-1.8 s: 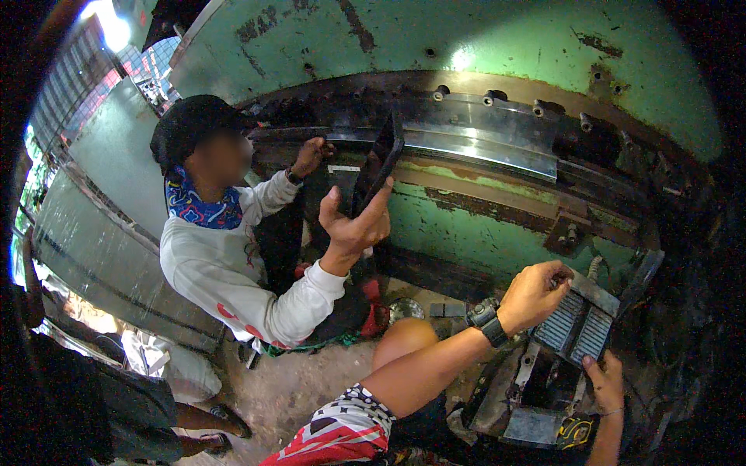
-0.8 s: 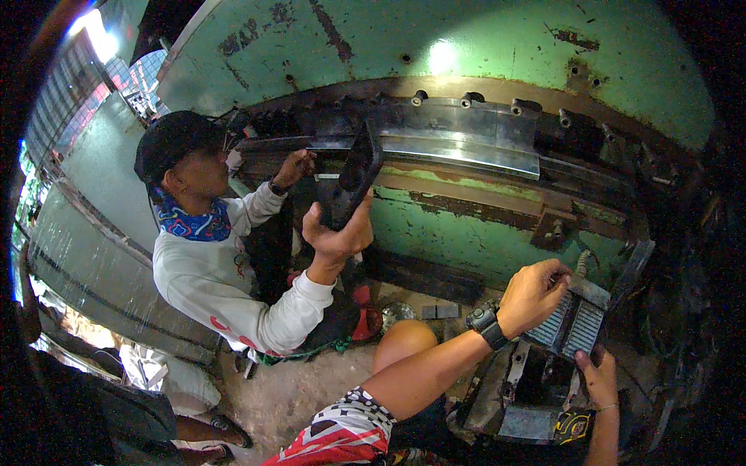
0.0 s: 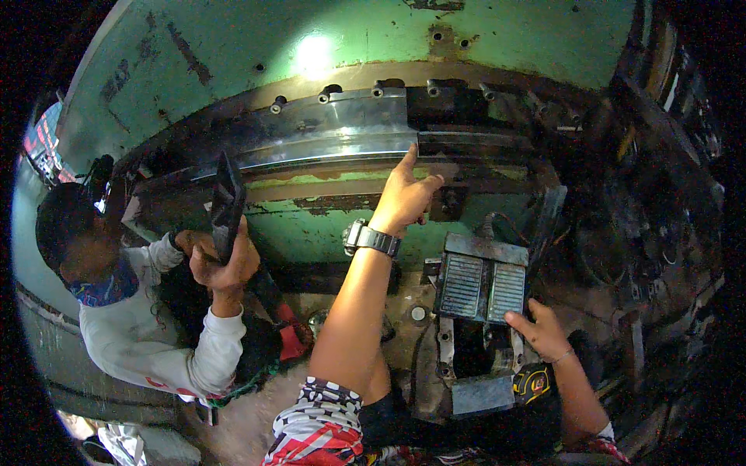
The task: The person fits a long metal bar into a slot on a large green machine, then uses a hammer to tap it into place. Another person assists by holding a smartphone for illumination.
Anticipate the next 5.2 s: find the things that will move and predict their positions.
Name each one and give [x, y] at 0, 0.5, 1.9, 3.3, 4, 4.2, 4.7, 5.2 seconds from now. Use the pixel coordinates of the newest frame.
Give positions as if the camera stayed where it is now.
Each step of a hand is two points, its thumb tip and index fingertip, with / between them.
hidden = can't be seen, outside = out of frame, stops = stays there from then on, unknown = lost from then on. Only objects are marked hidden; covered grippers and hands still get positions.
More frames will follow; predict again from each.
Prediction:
left hand: [436, 179]/[410, 145] [439, 186]/[407, 148] [383, 194]/[336, 163] [463, 218]/[457, 189] [469, 224]/[464, 196] [472, 225]/[464, 194] [460, 228]/[457, 200] [463, 229]/[460, 201]
right hand: [511, 316]/[518, 312] [510, 318]/[520, 301] [522, 312]/[531, 300] [517, 306]/[524, 290] [517, 307]/[519, 294] [516, 306]/[518, 292] [510, 314]/[516, 306] [507, 313]/[513, 304]

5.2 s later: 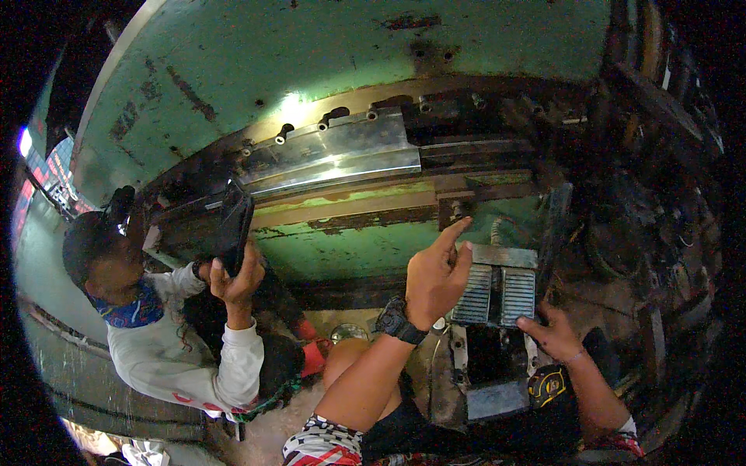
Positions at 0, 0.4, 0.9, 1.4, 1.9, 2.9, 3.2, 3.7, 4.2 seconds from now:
long shiny bent metal strip: [312, 167] [312, 167] [312, 167] [312, 167] [312, 167] [312, 167] [312, 167] [276, 184] [229, 192]
left hand: [467, 248]/[462, 220] [467, 249]/[462, 220] [470, 247]/[466, 220] [462, 239]/[458, 214] [459, 240]/[454, 216] [390, 214]/[383, 204] [377, 196]/[376, 191] [365, 172]/[365, 173] [294, 182]/[306, 183]
right hand: [522, 323]/[528, 313] [523, 323]/[529, 314] [526, 321]/[532, 309] [538, 306]/[546, 290] [528, 309]/[546, 303] [485, 332]/[472, 308] [483, 331]/[471, 308] [483, 333]/[474, 314] [491, 331]/[485, 310]

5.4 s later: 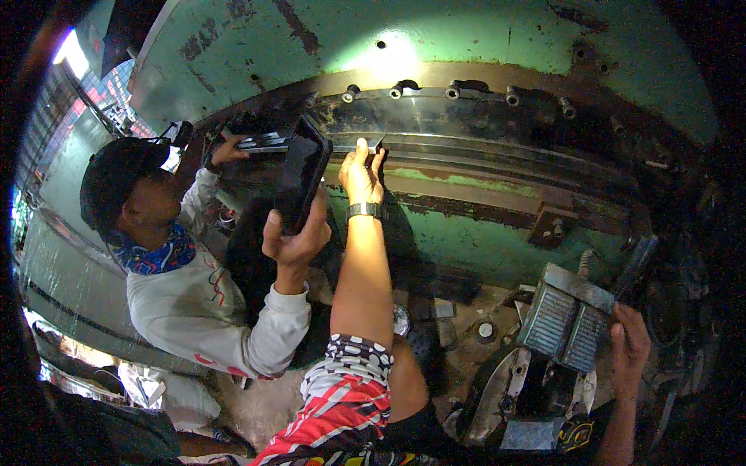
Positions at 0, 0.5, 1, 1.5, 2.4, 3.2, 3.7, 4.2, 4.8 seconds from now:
left hand: [359, 139]/[364, 152] [358, 140]/[362, 152] [344, 141]/[351, 145] [362, 141]/[361, 153] [362, 146]/[358, 158] [361, 142]/[358, 152] [359, 141]/[356, 153] [361, 141]/[359, 154] [370, 141]/[367, 146]
right hand: [617, 327]/[618, 310] [607, 365]/[622, 345] [541, 368]/[548, 333] [543, 375]/[545, 347] [613, 364]/[621, 348] [581, 367]/[581, 361] [581, 365]/[581, 362] [579, 367]/[579, 360] [587, 363]/[589, 351]

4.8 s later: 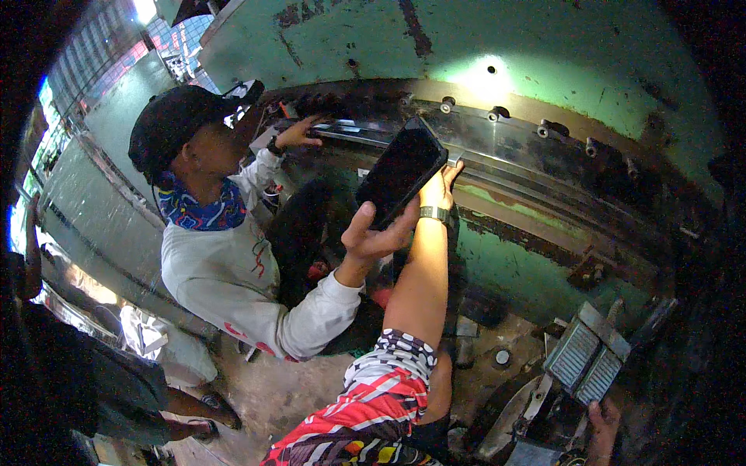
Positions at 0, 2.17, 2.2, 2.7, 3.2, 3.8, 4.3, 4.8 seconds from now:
long shiny bent metal strip: [375, 135] [382, 136] [382, 136] [404, 136] stops
left hand: [441, 151]/[437, 155] [421, 155]/[426, 160] [419, 158]/[426, 161] [516, 200]/[513, 197] [545, 246]/[543, 238] [552, 250]/[550, 241] stops
right hand: [593, 404]/[597, 394] [591, 404]/[590, 395] [591, 403]/[590, 395] [585, 349]/[591, 342] [574, 346]/[581, 343] [576, 353]/[578, 349] [575, 354]/[579, 348] [580, 352]/[588, 349]

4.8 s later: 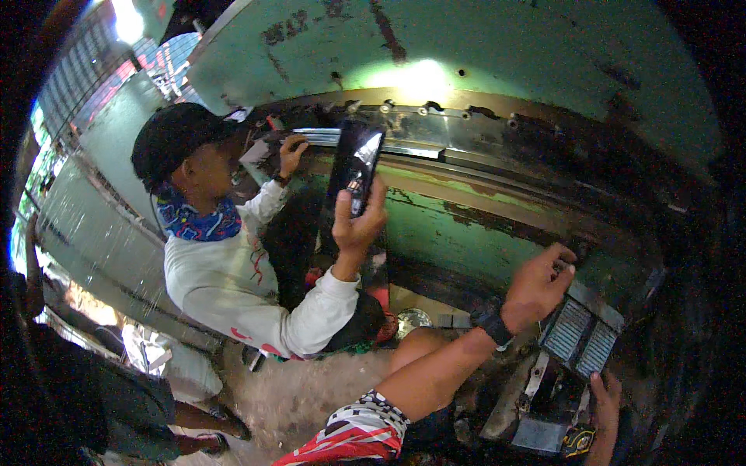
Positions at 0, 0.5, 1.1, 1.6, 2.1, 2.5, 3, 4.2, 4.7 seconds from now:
long shiny bent metal strip: [361, 142] [361, 142] [361, 142] [361, 142] [361, 142] [351, 142] [399, 139] [479, 149] [496, 151]
left hand: [570, 268]/[569, 257] [571, 268]/[569, 256] [570, 264]/[569, 251] [559, 248]/[556, 238] [461, 175]/[458, 175] [413, 157]/[420, 156] [455, 154]/[453, 161] [512, 165]/[508, 170] [512, 166]/[509, 172]
right hand: [595, 376]/[604, 370] [597, 376]/[604, 368] [594, 375]/[599, 367] [608, 365]/[629, 343] [550, 362]/[561, 326] [549, 366]/[559, 332] [549, 370]/[563, 334] [599, 366]/[606, 363] [583, 379]/[582, 378]

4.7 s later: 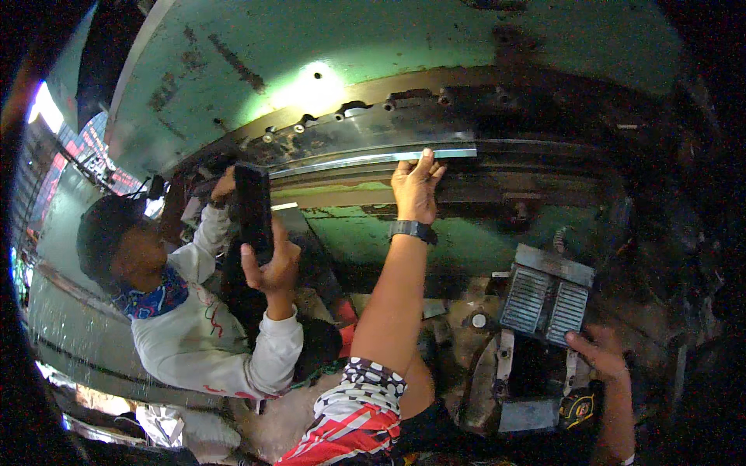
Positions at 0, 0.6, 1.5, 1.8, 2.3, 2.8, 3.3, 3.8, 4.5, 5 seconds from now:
long shiny bent metal strip: [354, 160] [365, 158] [352, 159] [348, 160] [346, 161] [355, 160] [351, 159] [351, 159] [359, 160] [339, 166]
left hand: [424, 150]/[423, 156] [425, 150]/[420, 160] [424, 150]/[423, 159] [425, 150]/[424, 158] [427, 148]/[427, 157] [426, 148]/[425, 156] [425, 149]/[424, 156] [426, 148]/[423, 155] [414, 149]/[413, 159] [426, 186]/[394, 145]
right hand: [570, 338]/[570, 335] [566, 344]/[569, 336] [565, 346]/[567, 333] [567, 346]/[572, 334] [569, 344]/[575, 338] [572, 349]/[579, 337] [572, 348]/[578, 338] [572, 348]/[576, 336] [570, 349]/[576, 345] [578, 288]/[595, 258]

